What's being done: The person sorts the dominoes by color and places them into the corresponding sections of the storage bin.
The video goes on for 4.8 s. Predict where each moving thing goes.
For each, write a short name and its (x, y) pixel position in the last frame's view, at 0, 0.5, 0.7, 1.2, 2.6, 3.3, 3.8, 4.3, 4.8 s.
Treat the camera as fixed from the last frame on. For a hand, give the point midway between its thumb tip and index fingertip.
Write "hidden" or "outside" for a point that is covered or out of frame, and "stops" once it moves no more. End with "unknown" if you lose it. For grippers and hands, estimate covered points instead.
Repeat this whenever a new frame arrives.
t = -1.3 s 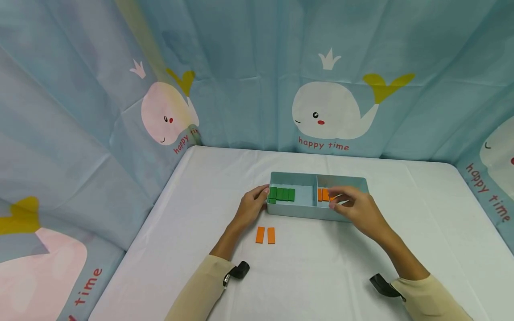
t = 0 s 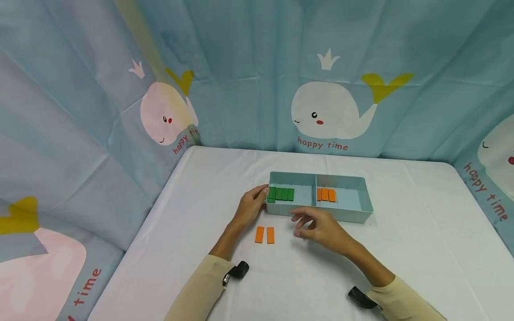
orange domino: (271, 235) (271, 235) (271, 235) (271, 235) (273, 233) (288, 227) (302, 220) (318, 213) (333, 206)
right hand: (287, 225) (277, 229) (274, 230) (265, 233) (265, 235) (281, 228) (296, 220) (313, 213) (329, 205)

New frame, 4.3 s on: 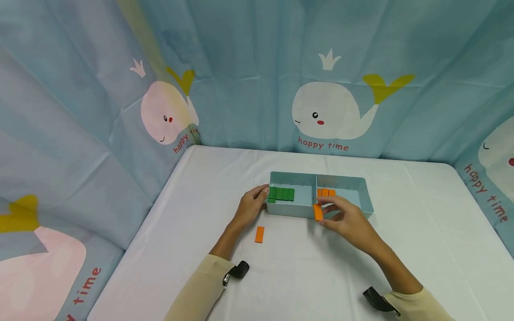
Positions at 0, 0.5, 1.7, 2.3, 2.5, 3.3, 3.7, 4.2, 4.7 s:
orange domino: (318, 213) (333, 206) (339, 192) (340, 194) stops
right hand: (313, 213) (329, 205) (336, 190) (335, 191) (336, 192) (335, 188) (332, 191) (325, 195) (310, 207)

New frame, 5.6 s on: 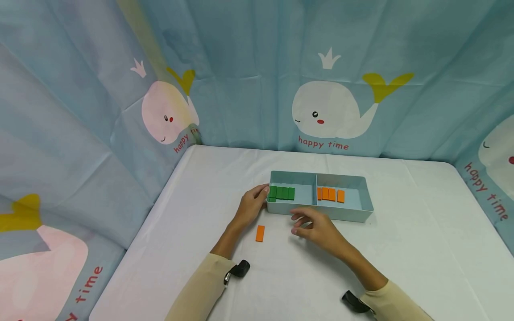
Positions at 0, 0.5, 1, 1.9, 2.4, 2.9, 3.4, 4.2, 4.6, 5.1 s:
orange domino: (260, 234) (260, 234) (260, 234) (260, 234) (260, 233) (261, 233) (265, 234) (279, 233) (286, 231) (296, 225)
right hand: (286, 223) (274, 228) (264, 227) (254, 232) (253, 235) (254, 234) (258, 234) (273, 232) (280, 231) (291, 226)

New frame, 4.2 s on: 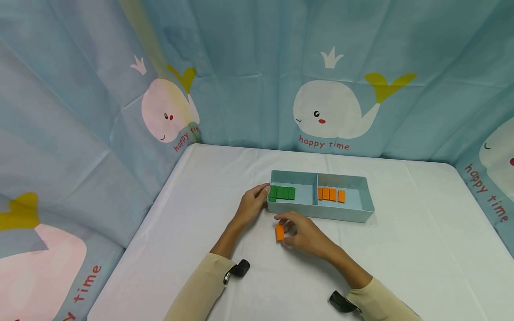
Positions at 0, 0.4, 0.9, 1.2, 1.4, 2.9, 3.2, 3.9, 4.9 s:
orange domino: (279, 233) (286, 231) (297, 225) (305, 222) (307, 219) (328, 195) (327, 194) (323, 198) (322, 203)
right hand: (274, 232) (281, 231) (292, 226) (300, 221) (304, 218) (326, 194) (324, 191) (318, 194) (319, 195)

